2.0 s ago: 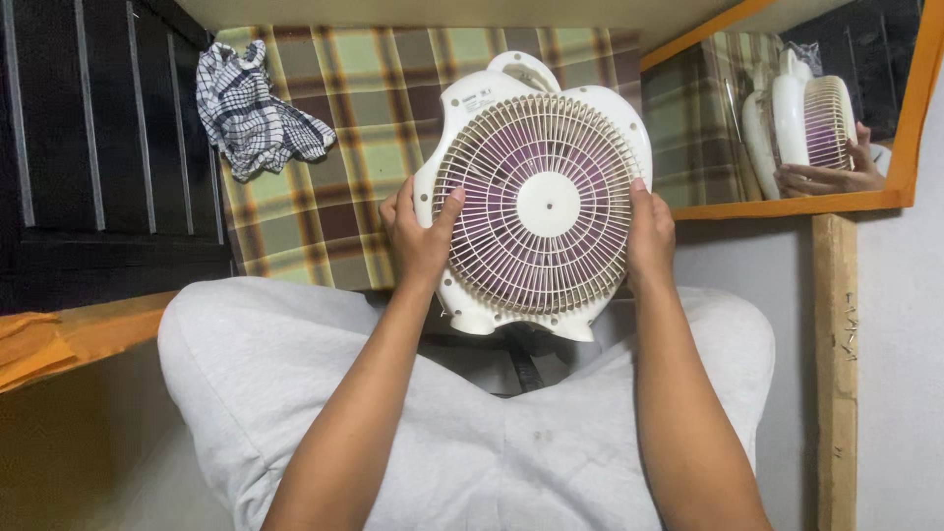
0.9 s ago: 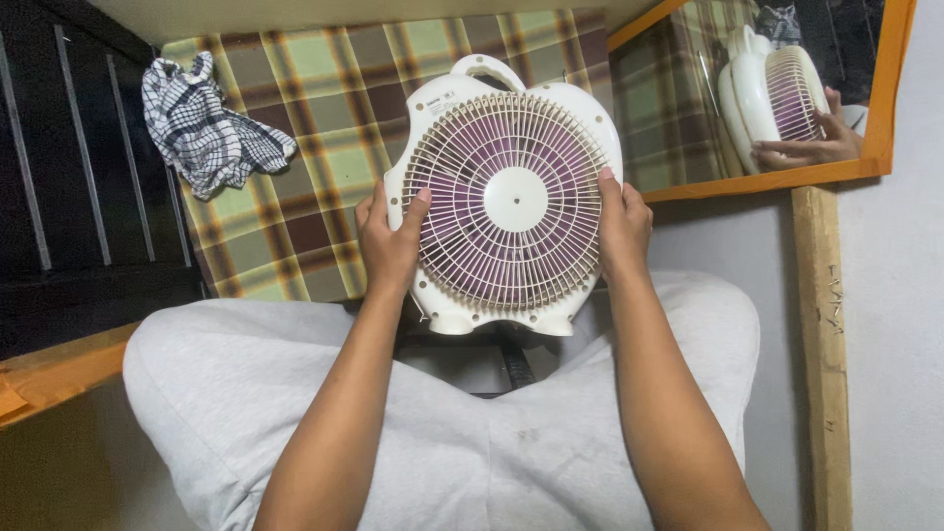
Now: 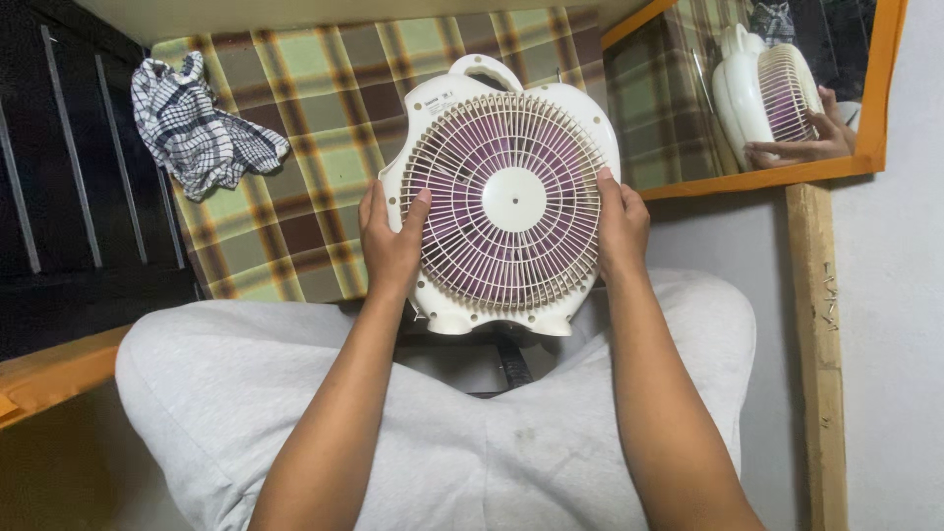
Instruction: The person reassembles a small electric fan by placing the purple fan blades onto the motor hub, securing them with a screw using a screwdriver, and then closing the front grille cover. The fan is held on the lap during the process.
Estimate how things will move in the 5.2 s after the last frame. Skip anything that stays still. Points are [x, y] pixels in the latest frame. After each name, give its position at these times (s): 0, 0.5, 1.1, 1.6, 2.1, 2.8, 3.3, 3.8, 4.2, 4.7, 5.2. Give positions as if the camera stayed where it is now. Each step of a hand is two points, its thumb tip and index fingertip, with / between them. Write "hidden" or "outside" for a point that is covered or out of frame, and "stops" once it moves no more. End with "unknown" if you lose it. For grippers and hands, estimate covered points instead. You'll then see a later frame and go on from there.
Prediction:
small white fan with purple blades: [510, 199] [501, 200] [501, 202] [511, 204] [498, 191] [483, 182] [479, 180] [480, 175] [469, 175] [471, 173] [464, 165]
left hand: [426, 192]/[379, 178] [419, 196]/[375, 181] [420, 195]/[370, 181] [432, 191]/[394, 181] [421, 193]/[380, 184] [401, 185]/[360, 185] [373, 189]/[364, 181] [357, 200]/[359, 187] [345, 201]/[362, 186] stops
right hand: [608, 174]/[589, 186] [598, 172]/[581, 181] [596, 179]/[581, 191] [610, 178]/[598, 188] [600, 160]/[571, 170] [601, 148]/[570, 149] [595, 189]/[566, 196] [592, 187]/[556, 205] [588, 187]/[550, 189] [588, 185]/[548, 194] [584, 172]/[544, 185]

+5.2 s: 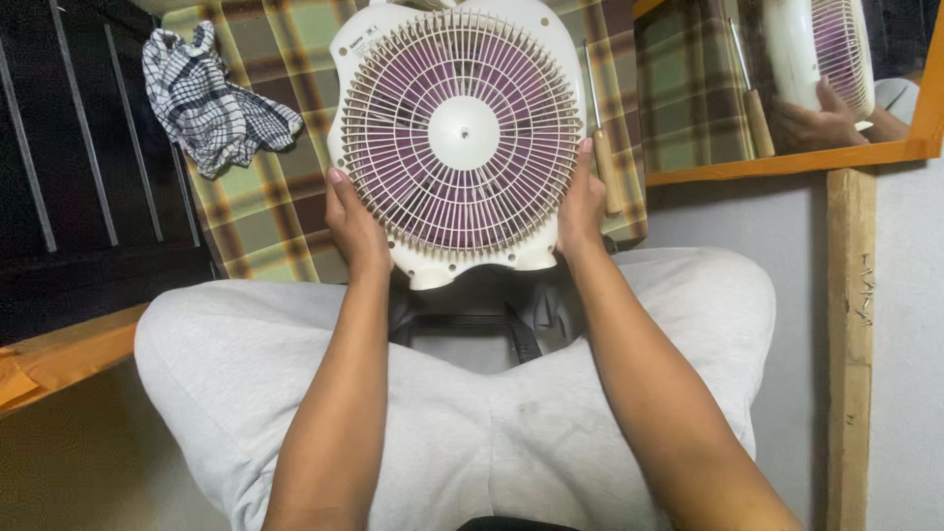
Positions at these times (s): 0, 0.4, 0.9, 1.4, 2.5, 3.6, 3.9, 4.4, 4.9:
small white fan with purple blades: [462, 137] [463, 132] [463, 141] [464, 140] [469, 148] [476, 143] [487, 146] stops
black power cord: hidden hidden [590, 234] [590, 234] [551, 268] [574, 224] [579, 221] [577, 220] [588, 216]
left hand: [330, 174]/[356, 156] [331, 169]/[356, 153] [336, 173]/[363, 160] [439, 224]/[358, 195] [441, 213]/[350, 201] [435, 215]/[333, 188] [539, 295]/[552, 241] [531, 271]/[536, 252] [531, 264]/[535, 241]
right hand: [590, 144]/[548, 159] [591, 143]/[550, 155] [564, 220]/[539, 229] [566, 209]/[542, 223] [522, 274]/[524, 278] [567, 230]/[582, 196] [567, 232]/[580, 201] [578, 223]/[583, 212] [591, 223]/[594, 204]

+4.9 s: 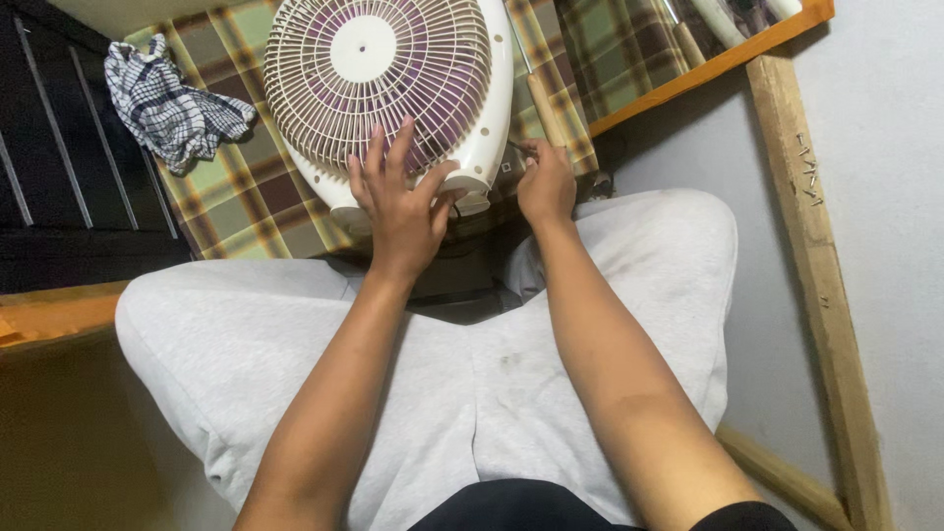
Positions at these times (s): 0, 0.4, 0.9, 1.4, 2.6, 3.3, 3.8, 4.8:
black power cord: [522, 152] [500, 164] [454, 216] [469, 192] [456, 212] [456, 216] [487, 205] [490, 199]
right hand: [528, 160]/[528, 140] [482, 179]/[482, 142] [489, 161]/[486, 130] [448, 201]/[465, 196] [436, 223]/[438, 215] [456, 221]/[436, 236] [495, 215]/[490, 225] [502, 201]/[492, 191]

